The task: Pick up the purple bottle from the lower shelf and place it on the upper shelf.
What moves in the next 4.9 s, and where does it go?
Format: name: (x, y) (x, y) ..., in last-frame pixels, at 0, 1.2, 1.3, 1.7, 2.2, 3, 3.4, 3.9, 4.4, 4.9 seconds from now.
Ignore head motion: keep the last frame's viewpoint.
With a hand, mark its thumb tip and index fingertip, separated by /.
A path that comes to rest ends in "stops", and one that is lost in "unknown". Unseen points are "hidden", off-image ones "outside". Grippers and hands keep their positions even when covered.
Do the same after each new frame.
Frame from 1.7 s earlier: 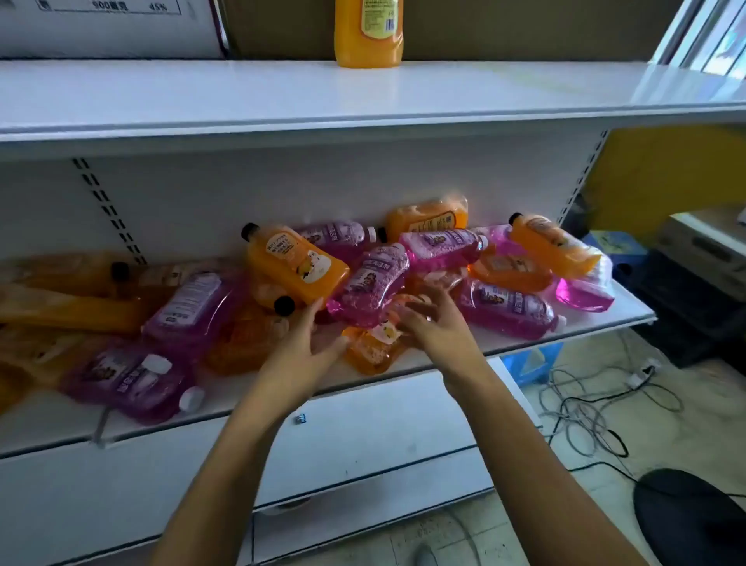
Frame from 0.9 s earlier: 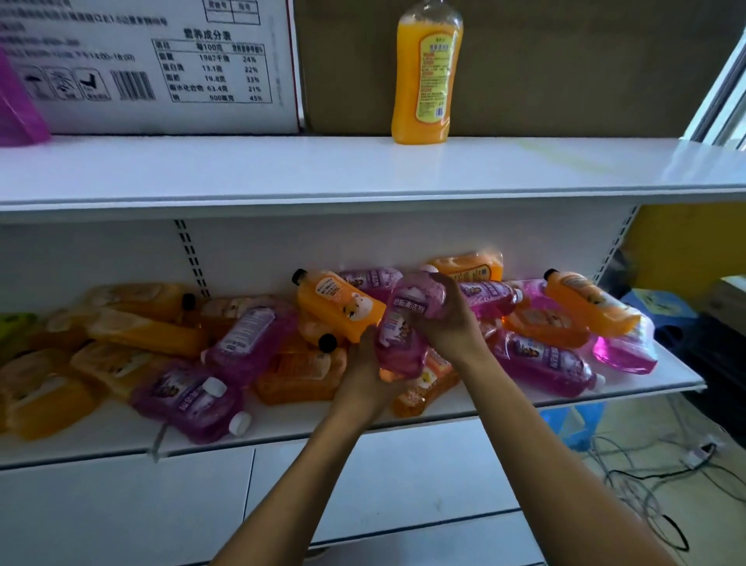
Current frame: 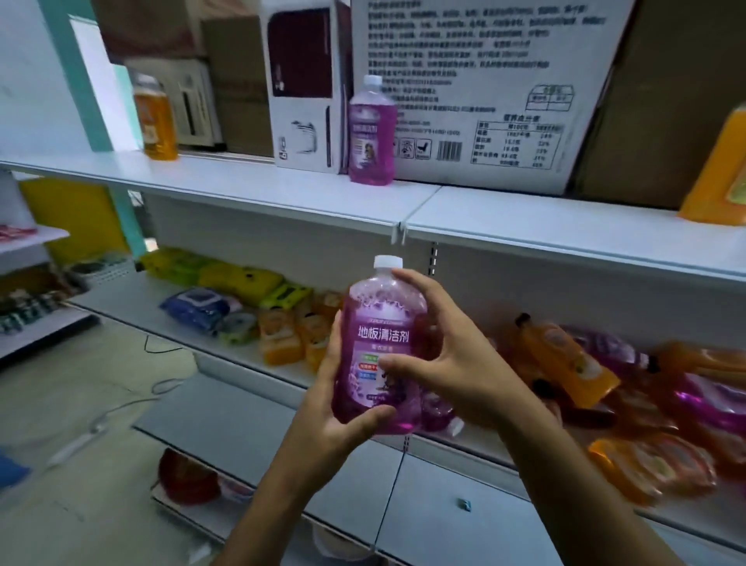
purple floor cleaner bottle: (382, 350) (426, 147) (427, 144) (422, 143) stops
left hand: (396, 405)/(344, 310) (430, 194)/(412, 143) (426, 197)/(415, 177) (419, 197)/(406, 185) (413, 195)/(403, 194) (708, 306)/(714, 249) outside outside outside outside
right hand: (379, 358)/(393, 269) (426, 171)/(425, 81) (427, 170)/(425, 84) (428, 165)/(420, 92) (422, 167)/(419, 87) outside outside outside outside outside

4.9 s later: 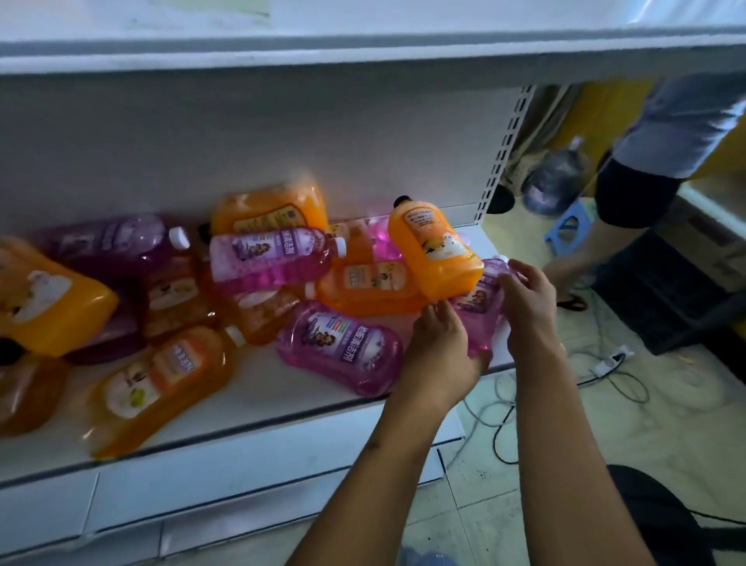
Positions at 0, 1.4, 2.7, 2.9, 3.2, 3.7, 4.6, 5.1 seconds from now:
purple floor cleaner bottle: (480, 303) (112, 481) hidden hidden hidden hidden outside outside
left hand: (490, 348)/(442, 294) (248, 552)/(51, 526) unknown
right hand: (498, 278)/(502, 264) (147, 445)/(60, 316) unknown

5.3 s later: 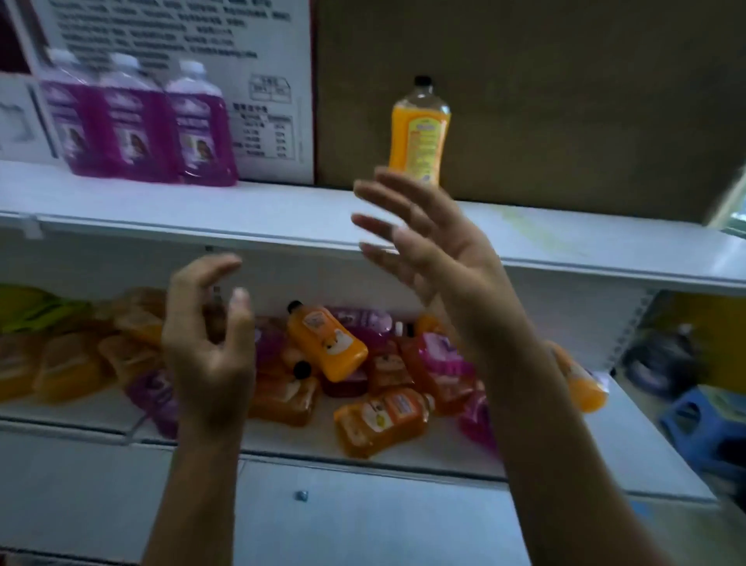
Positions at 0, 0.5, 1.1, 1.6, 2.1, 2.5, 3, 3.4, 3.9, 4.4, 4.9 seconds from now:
purple floor cleaner bottle: (478, 420) (478, 420) (520, 443) (518, 444) (518, 445) (491, 427) (374, 419) (215, 426) (101, 304) (44, 115) (158, 138)
left hand: (234, 293)/(239, 263) (363, 405)/(354, 370) (515, 415)/(509, 401) (517, 458)/(500, 417) (537, 472)/(508, 424) (529, 453)/(497, 410) (425, 468)/(344, 395) (258, 497)/(164, 410) (131, 383)/(19, 284) (64, 191)/outside (162, 193)/(158, 125)
right hand: (385, 239)/(376, 185) (518, 429)/(522, 399) (556, 464)/(552, 442) (561, 435)/(564, 404) (554, 443)/(547, 419) (505, 419)/(509, 381) (382, 418)/(377, 342) (206, 438)/(189, 315) (65, 313)/(32, 162) (48, 129)/outside (142, 144)/(104, 42)

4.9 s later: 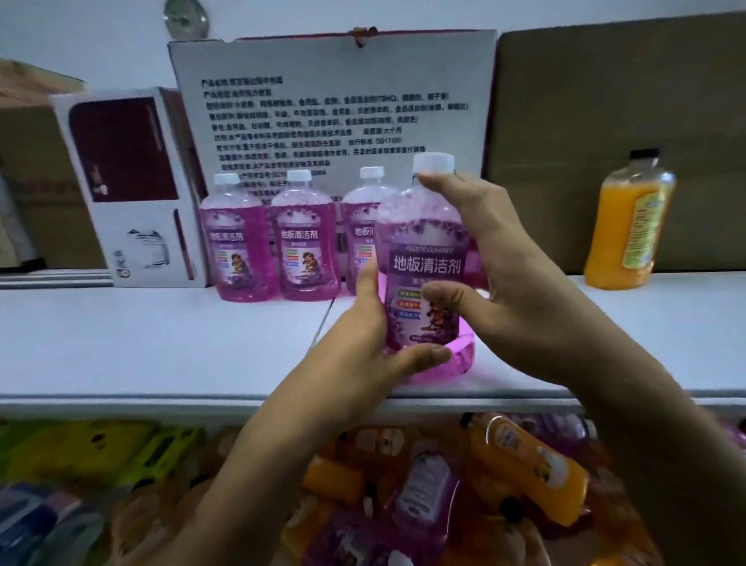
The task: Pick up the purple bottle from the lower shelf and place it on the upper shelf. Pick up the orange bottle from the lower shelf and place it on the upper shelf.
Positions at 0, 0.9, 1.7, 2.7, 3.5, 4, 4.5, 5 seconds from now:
purple floor cleaner bottle: (425, 274) (436, 244) (441, 235) stops
orange bottle with white cap: outside outside outside outside outside (685, 561) outside outside
left hand: (452, 348)/(403, 254) (440, 338)/(420, 317) (435, 331)/(423, 300) outside outside/(605, 522) outside/(651, 533) outside/(531, 532) outside
right hand: (424, 289)/(413, 179) (449, 280)/(425, 180) (455, 252)/(458, 154) outside (658, 545)/(651, 502) (718, 541)/(694, 490) (633, 556)/(603, 466) outside/(108, 506)

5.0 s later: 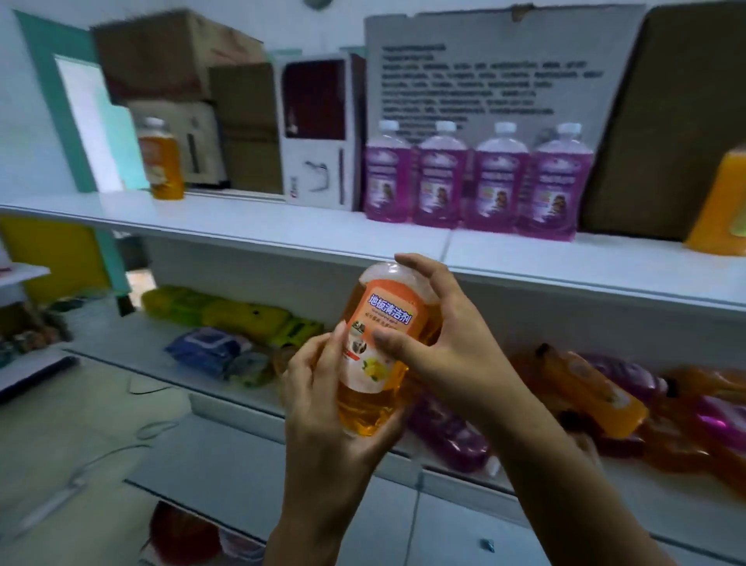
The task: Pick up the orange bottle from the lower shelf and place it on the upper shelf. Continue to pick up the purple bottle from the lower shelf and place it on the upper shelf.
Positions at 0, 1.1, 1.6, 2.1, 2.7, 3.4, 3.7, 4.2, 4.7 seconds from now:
orange bottle with white cap: (385, 344) (189, 161) (180, 173) (205, 168) (209, 167) (213, 171) (213, 171) (213, 171) hidden
left hand: (411, 408)/(347, 320) (191, 196)/(176, 158) (176, 205)/(171, 169) (169, 203)/(173, 196) (166, 200)/(174, 196) (170, 202)/(171, 208) (104, 173)/(124, 172) (153, 277)/(180, 297) (270, 317)/(288, 332)
right hand: (372, 334)/(396, 257) (180, 161)/(161, 105) (168, 172)/(147, 124) (193, 168)/(179, 130) (197, 164)/(182, 132) (187, 153)/(173, 116) (125, 153)/(117, 119) (258, 346)/(258, 329) (345, 366)/(346, 351)

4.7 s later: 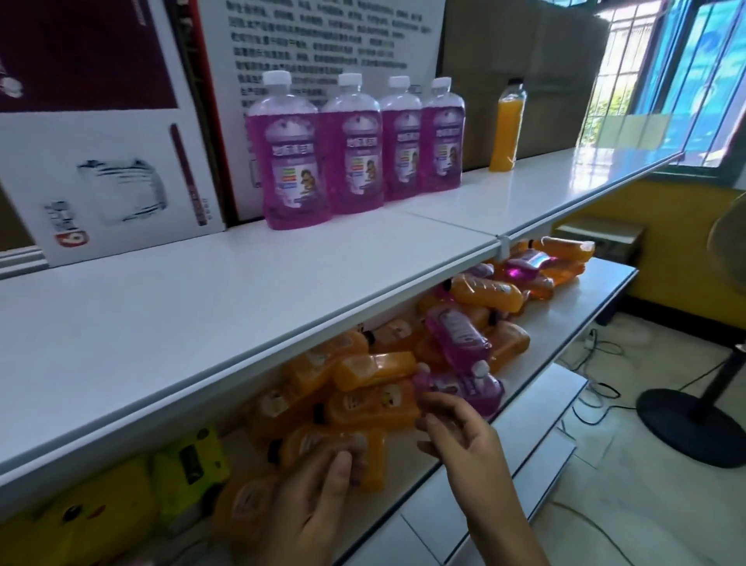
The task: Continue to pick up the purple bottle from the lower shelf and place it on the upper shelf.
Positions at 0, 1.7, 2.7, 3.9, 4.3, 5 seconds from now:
purple floor cleaner bottle: (457, 334) (487, 320) (691, 245) (669, 126) (577, 137) (488, 138)
left hand: (349, 450)/(366, 446) (466, 339)/(458, 310) (669, 249)/(656, 250) (682, 134)/(636, 132) (581, 139)/(562, 147) (536, 179)/(513, 192)
right hand: (429, 415)/(418, 399) (505, 311)/(497, 303) (705, 242)/(737, 181) (647, 156)/(682, 68) (566, 151)/(586, 78) (486, 150)/(490, 89)

